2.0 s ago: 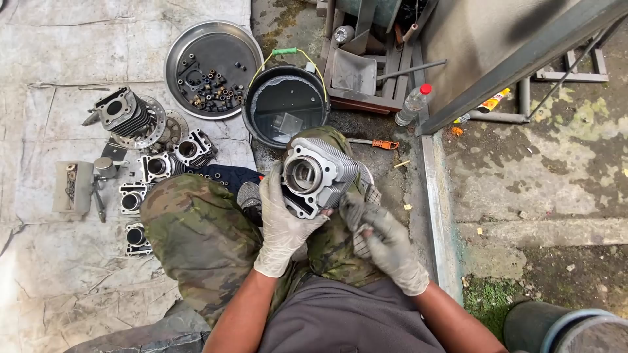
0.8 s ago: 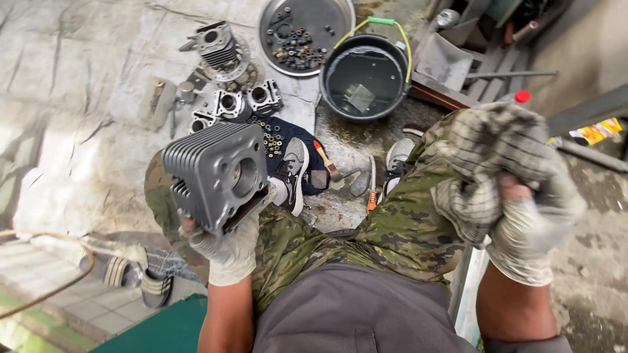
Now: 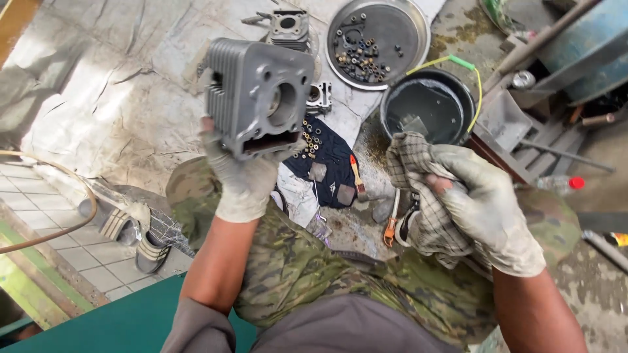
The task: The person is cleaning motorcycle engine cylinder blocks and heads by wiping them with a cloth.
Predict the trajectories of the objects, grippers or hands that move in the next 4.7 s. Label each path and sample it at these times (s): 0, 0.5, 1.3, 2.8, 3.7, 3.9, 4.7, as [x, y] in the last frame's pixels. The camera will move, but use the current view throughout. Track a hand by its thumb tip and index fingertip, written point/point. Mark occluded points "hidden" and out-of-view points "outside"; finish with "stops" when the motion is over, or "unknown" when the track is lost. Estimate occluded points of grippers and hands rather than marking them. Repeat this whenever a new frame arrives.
finned grey engine cylinder block: [257, 98] [303, 120] [303, 108] [299, 107] [330, 117] [333, 123] [353, 129]
checkered wiping cloth: [427, 194] [344, 134] [384, 143] [390, 127] [360, 177] [363, 178] [365, 185]
left hand: [208, 121]/[241, 76] [270, 137]/[280, 121] [257, 122]/[281, 106] [257, 118]/[276, 101] [349, 169]/[286, 96] [354, 166]/[295, 97] [365, 177]/[319, 110]
right hand: [429, 179]/[425, 164] [344, 165]/[338, 157] [399, 116]/[395, 106] [397, 95]/[393, 92] [368, 100]/[347, 102] [367, 114]/[348, 106] [396, 105]/[370, 103]

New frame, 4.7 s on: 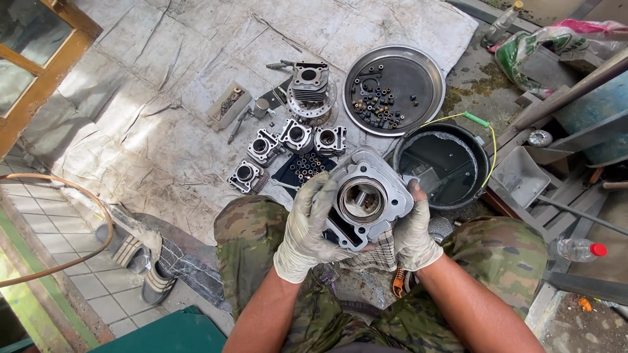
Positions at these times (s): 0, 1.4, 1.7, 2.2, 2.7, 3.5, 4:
finned grey engine cylinder block: [365, 199] [320, 201] [319, 212] [323, 216] [328, 218] [326, 223] [327, 226]
checkered wiping cloth: [375, 252] [375, 177] [351, 176] [345, 197] [354, 203] [350, 208] [332, 210]
left hand: [375, 250]/[333, 182] [330, 224]/[293, 192] [341, 231]/[303, 197] [338, 242]/[309, 203] [344, 245]/[314, 205] [341, 248]/[312, 207] [343, 243]/[321, 207]
right hand: [409, 178]/[383, 170] [378, 190]/[379, 186] [358, 205]/[346, 194] [353, 215]/[340, 208] [345, 204]/[347, 190] [360, 226]/[346, 217] [334, 225]/[325, 217]

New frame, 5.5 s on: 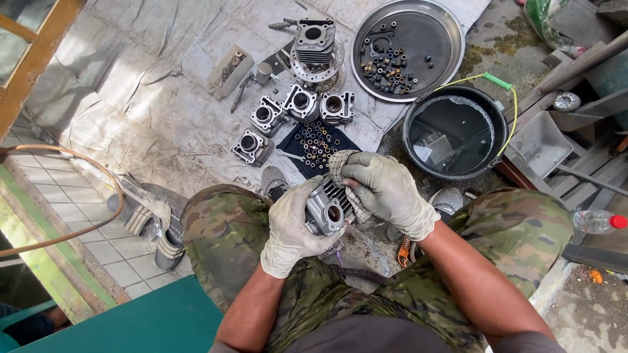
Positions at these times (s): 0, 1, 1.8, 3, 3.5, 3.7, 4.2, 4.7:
finned grey engine cylinder block: [329, 203] [327, 206] [326, 206] [230, 105] [207, 110] [200, 111] [197, 105] [203, 98]
checkered wiping cloth: [348, 178] [332, 174] [333, 181] [338, 206] [285, 191] [290, 196] [308, 219] [313, 205]
left hand: [346, 233]/[320, 182] [347, 227]/[323, 182] [345, 221]/[320, 183] [247, 110]/[201, 89] [233, 116]/[193, 106] [222, 114]/[175, 104] [219, 105]/[180, 101] [230, 102]/[181, 91]
right hand: [343, 178]/[341, 174] [331, 191]/[323, 187] [333, 195]/[324, 192] [326, 187]/[320, 182] [289, 172]/[289, 165] [292, 187]/[300, 168] [314, 219]/[308, 214] [303, 184]/[307, 185]

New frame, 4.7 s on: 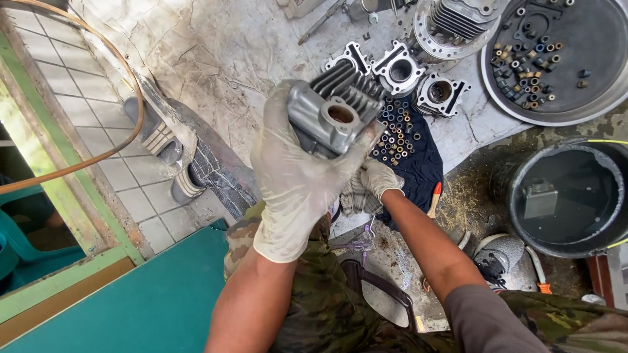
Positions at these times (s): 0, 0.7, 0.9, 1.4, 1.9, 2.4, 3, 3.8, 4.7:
finned grey engine cylinder block: [336, 110] [336, 117] [334, 117] [337, 127] [418, 175] [469, 157] [473, 170] [479, 184] [450, 172]
checkered wiping cloth: [359, 196] [374, 198] [370, 205] [358, 236] [502, 193] [492, 148] [468, 182] [428, 243] [569, 246]
left hand: [376, 133]/[303, 85] [371, 150]/[303, 90] [367, 145]/[301, 91] [349, 135]/[291, 103] [451, 204]/[374, 152] [487, 192]/[437, 139] [483, 207]/[438, 155] [476, 220]/[423, 158] [445, 192]/[386, 131]
right hand: [358, 171]/[360, 170] [370, 160]/[376, 156] [368, 168]/[373, 165] [367, 238]/[367, 230] [518, 215]/[531, 194] [445, 210]/[453, 186] [438, 216]/[432, 192] [451, 234]/[446, 200] outside

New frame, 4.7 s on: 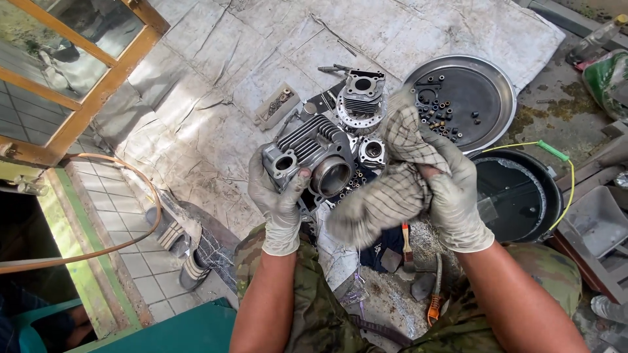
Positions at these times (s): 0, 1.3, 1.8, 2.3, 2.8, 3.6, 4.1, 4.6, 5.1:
finned grey engine cylinder block: [308, 159] [322, 165] [310, 162] [307, 158] [290, 153] [304, 156] [303, 162] [301, 166] [324, 169]
checkered wiping cloth: [388, 181] [348, 223] [360, 159] [342, 217] [347, 154] [381, 234] [352, 194] [353, 166] [349, 244]
left hand: [305, 168]/[267, 146] [336, 189]/[287, 157] [321, 182]/[279, 157] [323, 177]/[274, 158] [307, 165]/[259, 151] [301, 160]/[267, 149] [275, 155]/[263, 153] [305, 173]/[267, 159] [342, 193]/[289, 162]
right hand: [421, 155]/[411, 132] [347, 225]/[327, 194] [355, 207]/[346, 188] [355, 179]/[356, 163] [354, 187]/[334, 177] [384, 206]/[358, 174] [355, 209]/[334, 190] [352, 218]/[335, 191] [348, 223]/[337, 221]

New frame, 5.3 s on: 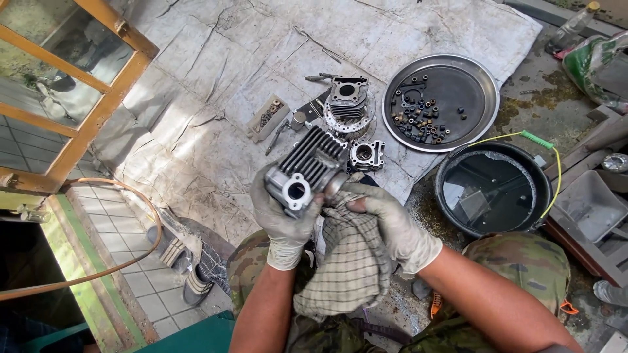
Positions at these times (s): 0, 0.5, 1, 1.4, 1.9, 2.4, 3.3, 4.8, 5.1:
finned grey engine cylinder block: [308, 171] [314, 174] [319, 205] [318, 210] [337, 182] [324, 177] [315, 194] [316, 213] [318, 218]
checkered wiping cloth: [347, 250] [382, 148] [387, 235] [373, 256] [377, 244] [373, 163] [349, 164] [348, 212] [359, 229]
left hand: [321, 195]/[267, 167] [317, 198]/[272, 167] [302, 235]/[290, 170] [290, 232]/[290, 169] [307, 173]/[293, 151] [287, 165]/[309, 153] [301, 191]/[287, 163] [297, 208]/[307, 166] [302, 215]/[306, 160]
right hand: [343, 209]/[334, 186] [381, 146]/[369, 131] [355, 189]/[339, 176] [342, 253]/[335, 200] [347, 216]/[358, 194] [338, 213]/[345, 179] [364, 219]/[342, 202] [361, 248]/[339, 217] [360, 220]/[355, 214]

